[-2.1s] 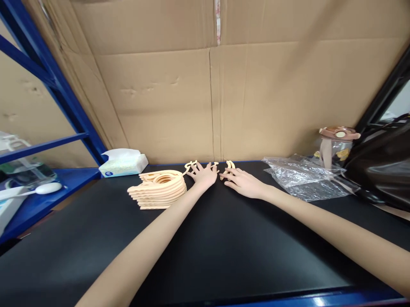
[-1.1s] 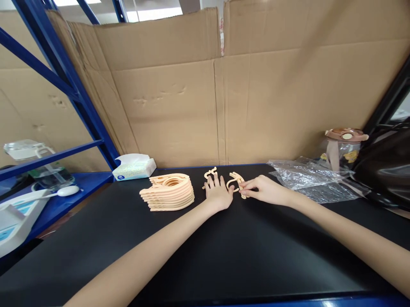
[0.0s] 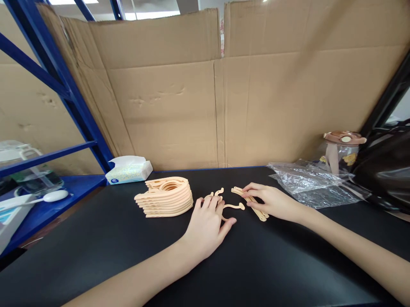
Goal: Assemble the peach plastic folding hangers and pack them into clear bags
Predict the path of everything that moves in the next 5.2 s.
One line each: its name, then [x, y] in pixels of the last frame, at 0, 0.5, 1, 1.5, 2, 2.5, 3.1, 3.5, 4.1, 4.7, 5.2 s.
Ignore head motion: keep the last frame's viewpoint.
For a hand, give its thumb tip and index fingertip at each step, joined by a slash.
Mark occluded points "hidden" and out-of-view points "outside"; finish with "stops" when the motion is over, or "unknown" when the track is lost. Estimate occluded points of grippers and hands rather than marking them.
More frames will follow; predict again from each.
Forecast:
peach plastic hanger hook: [231, 207] [229, 210] [234, 196] [244, 196] [241, 187] [245, 182] [243, 187] [244, 186] [248, 190] [249, 190] [248, 194]
first peach hanger arm: [252, 206] [252, 206] [252, 206] [252, 206] [244, 225] [234, 227] [229, 224] [224, 224] [228, 221] stops
left hand: [232, 217]/[226, 204] [239, 228]/[230, 211] [238, 221]/[233, 192] [237, 228]/[240, 211] [252, 262]/[253, 231] [244, 243]/[240, 226] [235, 226]/[239, 218] [231, 224]/[234, 219] [233, 224]/[238, 213] [234, 222]/[238, 211] [236, 225]/[241, 205]
right hand: [248, 202]/[241, 200] [244, 209]/[236, 207] [241, 200]/[247, 204] [244, 200]/[248, 204] [239, 205]/[247, 208] [242, 190]/[246, 202] [242, 194]/[243, 195] [243, 196]/[244, 198] [243, 203]/[247, 196] [244, 200]/[240, 186] [245, 202]/[234, 189]

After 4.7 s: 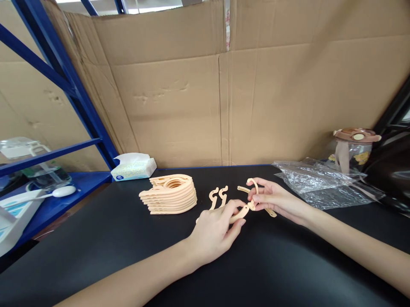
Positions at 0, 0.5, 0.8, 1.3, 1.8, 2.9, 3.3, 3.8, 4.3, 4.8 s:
peach plastic hanger hook: [255, 188] [254, 192] [254, 193] [254, 194] [249, 207] [251, 194] stops
first peach hanger arm: [234, 218] [237, 221] [238, 221] [242, 222] [240, 217] [241, 220] [239, 220] [237, 219] stops
left hand: [240, 220]/[244, 210] [242, 224]/[247, 203] [243, 225]/[250, 205] [243, 227]/[256, 215] [241, 222]/[250, 213] [242, 225]/[252, 212] [240, 224]/[249, 215] [238, 224]/[245, 214] stops
right hand: [251, 198]/[246, 184] [251, 200]/[239, 187] [252, 205]/[239, 189] [251, 206]/[239, 186] [247, 223]/[234, 200] [248, 204]/[238, 187] [248, 205]/[239, 186] stops

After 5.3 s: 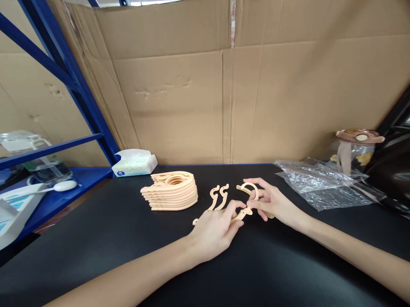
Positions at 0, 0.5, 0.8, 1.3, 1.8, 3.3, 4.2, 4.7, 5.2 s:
peach plastic hanger hook: [255, 190] [255, 190] [249, 206] [248, 201] [255, 185] [254, 190] [254, 192] [254, 190] [248, 195]
first peach hanger arm: [236, 218] [236, 218] [230, 213] [227, 210] [231, 213] [237, 219] [235, 220] [235, 219] [231, 229]
second peach hanger arm: [258, 198] [258, 198] [258, 198] [253, 209] [253, 206] stops
left hand: [238, 221]/[244, 210] [237, 222]/[238, 217] [238, 211]/[234, 211] [237, 208]/[234, 203] [239, 213]/[231, 221] [242, 221]/[244, 213] [242, 220]/[245, 214] [242, 219]/[245, 212] [248, 215]/[244, 224]
right hand: [247, 203]/[243, 183] [246, 202]/[243, 183] [240, 222]/[234, 196] [240, 214]/[237, 192] [250, 193]/[245, 177] [248, 202]/[243, 182] [248, 204]/[242, 184] [248, 204]/[243, 184] [251, 191]/[242, 191]

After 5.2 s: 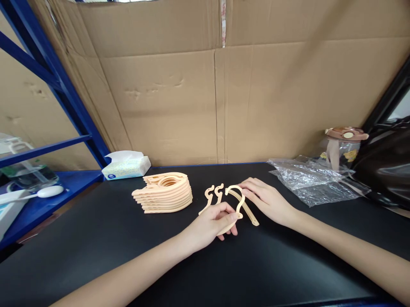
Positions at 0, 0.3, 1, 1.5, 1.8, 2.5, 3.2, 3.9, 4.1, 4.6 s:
peach plastic hanger hook: [240, 194] [232, 190] [223, 191] [216, 184] [214, 185] [224, 187] [227, 192] stops
first peach hanger arm: [224, 229] [217, 228] [204, 233] [204, 233] [205, 233] [205, 232] [207, 235] [206, 232] stops
second peach hanger arm: [246, 206] [246, 206] [242, 199] [242, 202] [240, 210] [241, 212] [241, 212] [239, 217] stops
left hand: [241, 215]/[237, 224] [236, 210]/[231, 217] [228, 206]/[227, 206] [226, 199]/[230, 199] [224, 198]/[229, 195] [231, 205]/[236, 201] [235, 209]/[237, 214] [230, 209]/[235, 209] [229, 208]/[235, 208] [232, 208]/[237, 211]
right hand: [244, 191]/[235, 190] [243, 193]/[237, 193] [248, 197]/[239, 195] [242, 197]/[240, 202] [235, 213]/[239, 216] [237, 214]/[238, 216] [237, 215]/[239, 212] [237, 220]/[240, 218] [237, 221]/[242, 221] [237, 221]/[246, 225]

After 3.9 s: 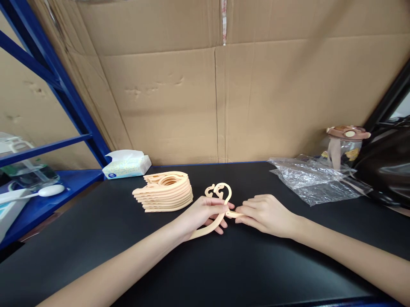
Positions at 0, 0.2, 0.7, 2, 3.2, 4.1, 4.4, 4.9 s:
peach plastic hanger hook: [227, 189] [229, 188] [230, 189] [236, 192] [244, 197] [246, 190] [250, 189] [246, 187]
first peach hanger arm: [206, 230] [206, 230] [209, 230] [236, 227] [243, 215] [242, 209] stops
second peach hanger arm: [240, 216] [240, 217] [241, 218] [241, 188] [240, 192] [251, 187] [256, 184] [251, 181]
small notched peach hanger extension: [219, 193] [219, 193] [219, 193] [219, 193] [219, 194] [225, 202] [227, 206] [230, 209]
left hand: [231, 208]/[236, 208] [229, 207]/[235, 206] [232, 206]/[237, 209] [243, 231]/[242, 229] [223, 207]/[224, 202] [215, 204]/[220, 204] [230, 208]/[223, 210] [229, 207]/[225, 217]
right hand: [238, 219]/[241, 217] [237, 220]/[243, 220] [237, 219]/[247, 223] [239, 200]/[246, 206] [246, 193]/[244, 197] [241, 210]/[242, 214] [242, 209]/[242, 213] [240, 213]/[240, 214]

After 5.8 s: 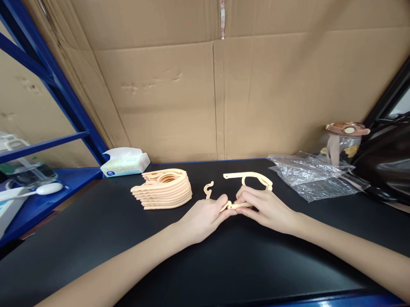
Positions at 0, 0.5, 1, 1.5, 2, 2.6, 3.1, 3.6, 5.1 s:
peach plastic hanger hook: [244, 181] [241, 186] [242, 190] hidden hidden hidden hidden hidden [245, 185]
first peach hanger arm: [246, 205] [245, 207] [247, 210] stops
second peach hanger arm: [249, 175] [246, 180] [247, 187] [244, 194] [245, 194] [244, 194] [242, 192] [242, 193] [245, 178]
small notched peach hanger extension: [225, 206] [227, 208] [229, 212] [232, 216] [232, 217] [231, 217] [231, 217] [231, 217] [227, 217]
left hand: [235, 211]/[223, 215] [232, 213]/[222, 214] [231, 215]/[221, 213] [233, 220]/[222, 219] [233, 221]/[223, 220] [232, 221]/[223, 222] [231, 221]/[222, 222] [232, 220]/[222, 221] [223, 219]/[222, 220]
right hand: [238, 209]/[242, 211] [237, 211]/[240, 212] [238, 214]/[241, 215] [237, 222]/[240, 221] [238, 223]/[241, 221] [238, 223]/[242, 220] [236, 222]/[242, 219] [237, 223]/[240, 219] [247, 185]/[246, 194]

